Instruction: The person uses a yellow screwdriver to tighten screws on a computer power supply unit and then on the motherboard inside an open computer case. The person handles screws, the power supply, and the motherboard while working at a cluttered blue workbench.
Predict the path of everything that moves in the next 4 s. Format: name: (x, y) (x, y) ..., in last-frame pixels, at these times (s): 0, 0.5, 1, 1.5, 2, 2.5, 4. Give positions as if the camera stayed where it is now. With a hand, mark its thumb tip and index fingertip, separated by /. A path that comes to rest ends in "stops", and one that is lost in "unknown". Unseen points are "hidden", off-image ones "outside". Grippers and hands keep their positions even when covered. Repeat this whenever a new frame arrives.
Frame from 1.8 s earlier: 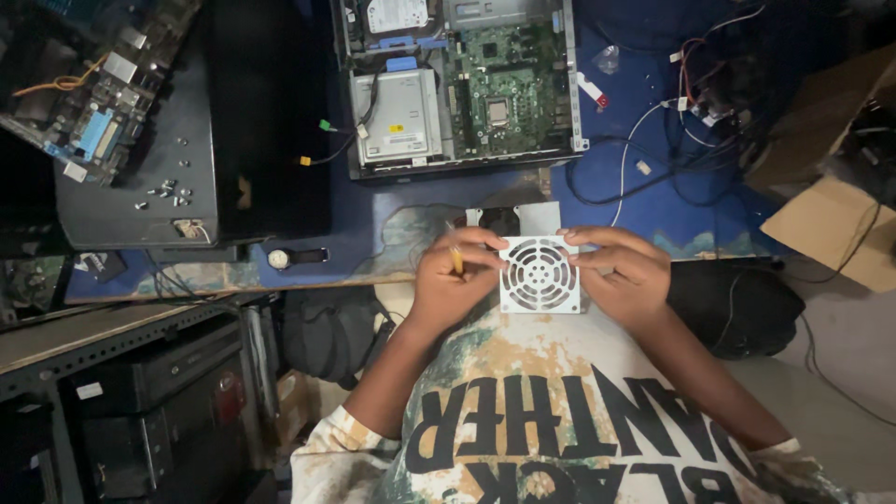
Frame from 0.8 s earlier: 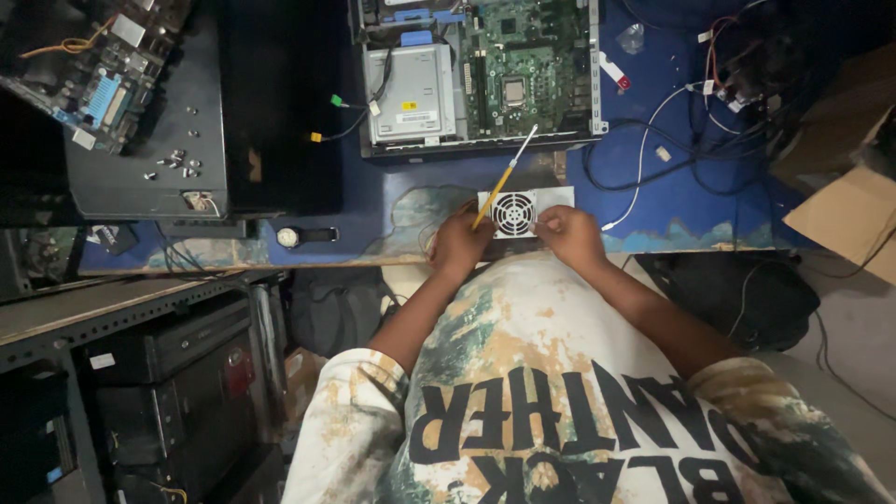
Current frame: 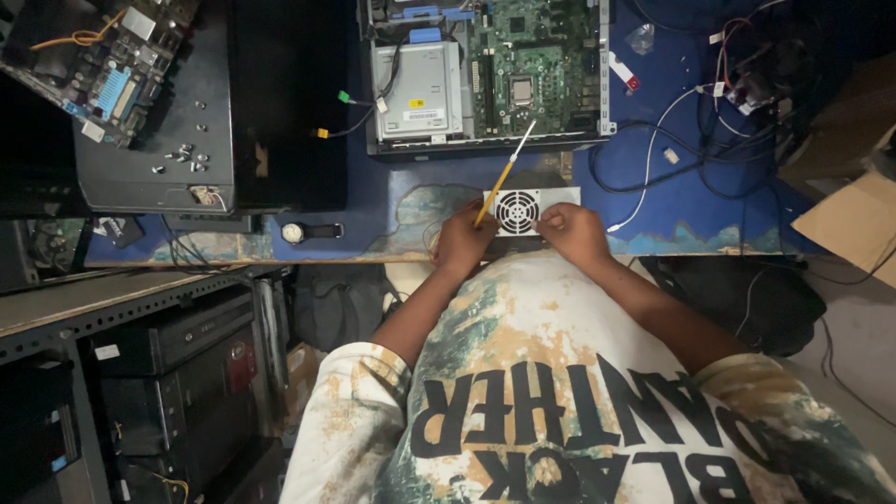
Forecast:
yellow screwdriver: (500, 181) (499, 178) (457, 166) (565, 137) (564, 136) (551, 153) (577, 231)
square metal fan grille: (518, 211) (518, 212) (508, 214) (498, 217) stops
left hand: (491, 220)/(487, 214) (496, 222)/(491, 217) (493, 201)/(508, 191) (260, 194)/(254, 182) (160, 178)/(134, 154) (162, 161)/(154, 155) (452, 194)/(461, 189)
right hand: (536, 224)/(546, 220) (537, 225)/(546, 221) (528, 257)/(526, 239) (579, 235)/(579, 238) (579, 231)/(579, 240) (576, 238)/(578, 245) (640, 271)/(647, 280)

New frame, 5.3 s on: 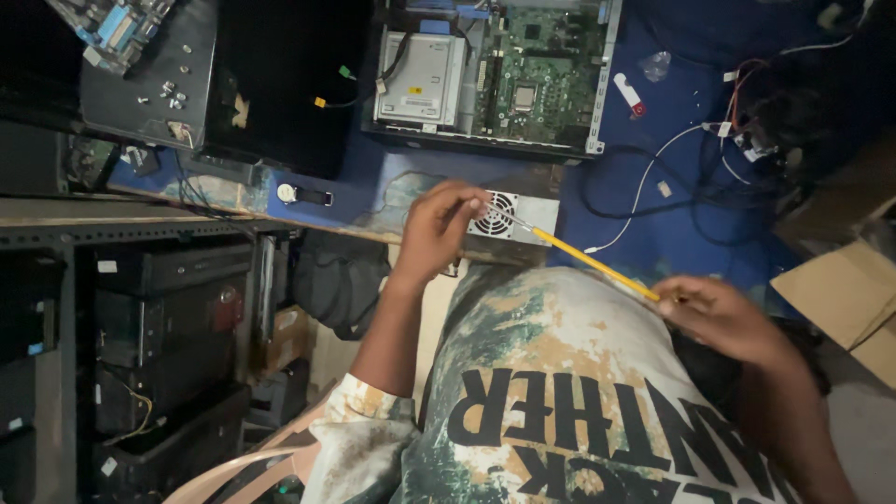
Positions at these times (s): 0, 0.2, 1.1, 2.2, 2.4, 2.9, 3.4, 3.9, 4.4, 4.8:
yellow screwdriver: (585, 258) (595, 264) (509, 255) (495, 256) (490, 255) (494, 247) (499, 231) (487, 244) (475, 245) (474, 243)
small silver screw: (486, 204) (464, 223) hidden hidden hidden hidden hidden hidden hidden hidden
left hand: (474, 200)/(484, 198) (459, 226)/(472, 216) (484, 246)/(507, 241) (481, 242)/(508, 237) (484, 241)/(505, 235) (509, 251)/(520, 241) (514, 257)/(522, 232) (509, 251)/(529, 242) (507, 250)/(531, 233) (519, 261)/(526, 244)
right hand: (664, 306)/(654, 300) (723, 297)/(700, 285) (524, 266)/(539, 245) (495, 269)/(510, 250) (485, 269)/(508, 252) (481, 249)/(508, 241) (505, 241)/(549, 246) (481, 269)/(537, 282) (481, 263)/(512, 250) (483, 270)/(515, 244)

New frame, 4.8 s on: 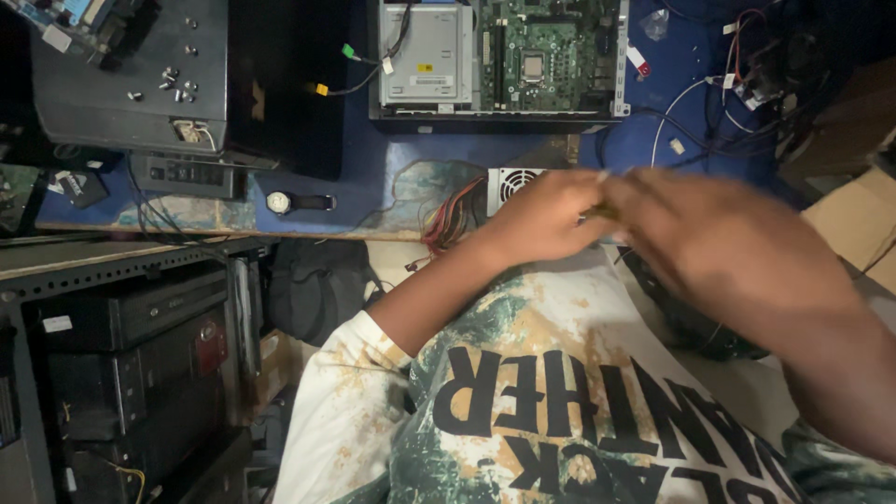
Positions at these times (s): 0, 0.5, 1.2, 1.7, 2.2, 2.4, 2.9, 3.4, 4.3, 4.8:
yellow screwdriver: (608, 210) (627, 212) (625, 219) (623, 194) (602, 252) (595, 253) (598, 218) (578, 222) (584, 235) (586, 227)
grey power supply unit: (515, 185) (515, 185) (540, 193) stops
left hand: (622, 227)/(623, 209) (618, 229)/(637, 177) (515, 225)/(518, 163) (515, 221)/(519, 167) stops
right hand: (631, 237)/(660, 204) (623, 231)/(651, 194) (582, 252)/(627, 238) (599, 172)/(624, 204) (623, 305)/(580, 280) (607, 299)/(623, 294) (647, 203)/(642, 227) (621, 251)/(648, 249) (622, 290)/(663, 285) (637, 229)/(650, 261)

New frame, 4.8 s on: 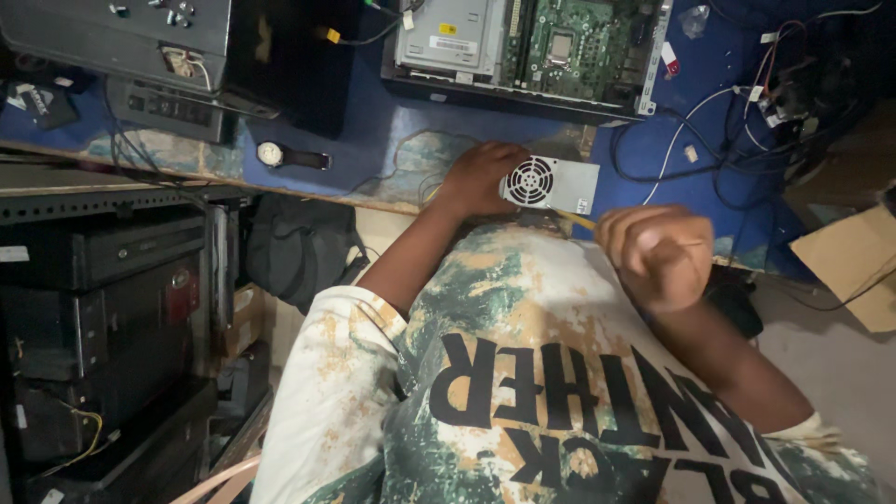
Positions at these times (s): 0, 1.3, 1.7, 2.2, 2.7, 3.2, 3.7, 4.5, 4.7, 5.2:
yellow screwdriver: (595, 225) (729, 258) (766, 249) (748, 247) (756, 262) (683, 225) (685, 229) (677, 233) (679, 235) (728, 251)
left hand: (517, 208)/(530, 154) (141, 48)/(120, 20) (131, 26)/outside (145, 15)/outside (284, 109)/(257, 128) (498, 188)/(506, 175) (498, 191)/(505, 178) (504, 196)/(508, 183) (502, 199)/(508, 183) (548, 226)/(554, 212)
right hand: (648, 236)/(654, 269) (793, 249)/(785, 240) (821, 248)/(808, 243) (787, 244)/(787, 241) (817, 272)/(809, 263) (863, 288)/(824, 267) (852, 287)/(822, 263) (854, 296)/(812, 266) (851, 298)/(804, 270) (822, 270)/(843, 250)

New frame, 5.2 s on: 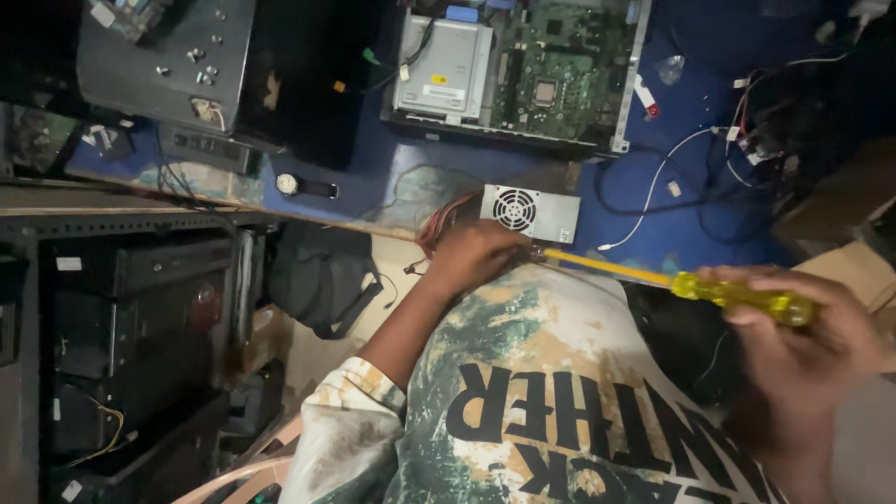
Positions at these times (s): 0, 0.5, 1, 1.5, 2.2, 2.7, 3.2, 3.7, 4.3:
yellow screwdriver: (665, 281) (650, 268) (599, 204) (574, 190) (550, 186) (534, 183) (548, 169) (555, 160) hidden
grey power supply unit: (531, 214) (531, 214) (534, 217) (536, 215) (545, 220) (557, 228) stops
left hand: (521, 257)/(527, 244) (541, 253)/(541, 240) (499, 204)/(514, 189) (486, 204)/(507, 182) (515, 211)/(519, 183) (525, 198)/(532, 170) (548, 189)/(544, 154) (548, 184)/(549, 124) (548, 175)/(522, 125)
right hand: (745, 300)/(766, 282) (656, 297)/(684, 261) (589, 226)/(614, 191) (566, 209)/(587, 177) (495, 211)/(544, 190) (525, 198)/(579, 176) (529, 182)/(578, 162) (528, 178)/(556, 136) (538, 177)/(551, 151)

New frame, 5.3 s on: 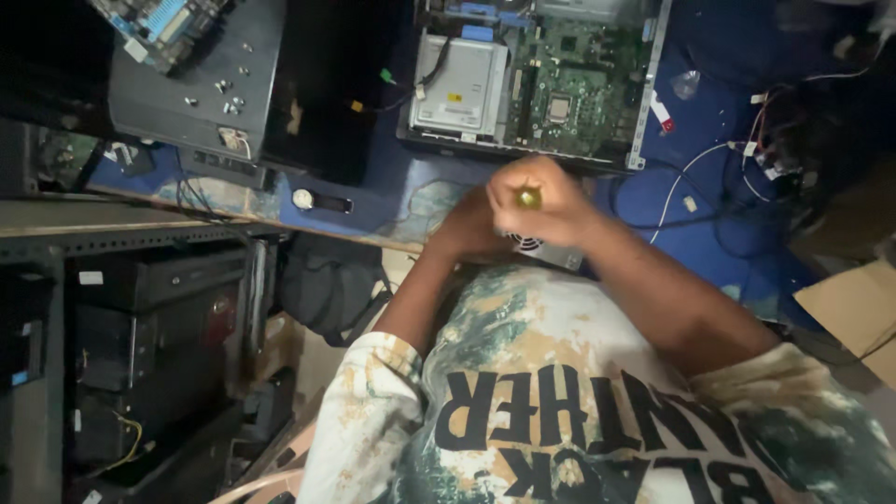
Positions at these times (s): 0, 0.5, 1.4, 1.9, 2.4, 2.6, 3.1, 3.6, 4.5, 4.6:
yellow screwdriver: (528, 199) (543, 191) (709, 328) (710, 330) (701, 330) (693, 330) (726, 325) (666, 281) (654, 285) (654, 287)
grey power supply unit: (545, 246) (534, 239) (526, 235) stops
small silver screw: hidden hidden hidden hidden hidden (219, 105) (259, 156) (457, 204) (463, 215) (467, 219)
left hand: (515, 245)/(518, 200) (505, 255)/(515, 203) (373, 215)/(369, 207) (220, 116)/(204, 100) (215, 107)/(212, 109) (210, 104)/(206, 105) (248, 163)/(244, 154) (445, 204)/(454, 193) (454, 219)/(460, 209) (455, 222)/(463, 212)
right hand: (489, 208)/(527, 213) (508, 194)/(521, 212) (735, 289)/(730, 298) (730, 275)/(704, 291) (708, 286)/(691, 295) (696, 285)/(681, 292) (766, 329)/(761, 329) (777, 334)/(774, 321) (813, 350)/(755, 332) (817, 349)/(756, 329)

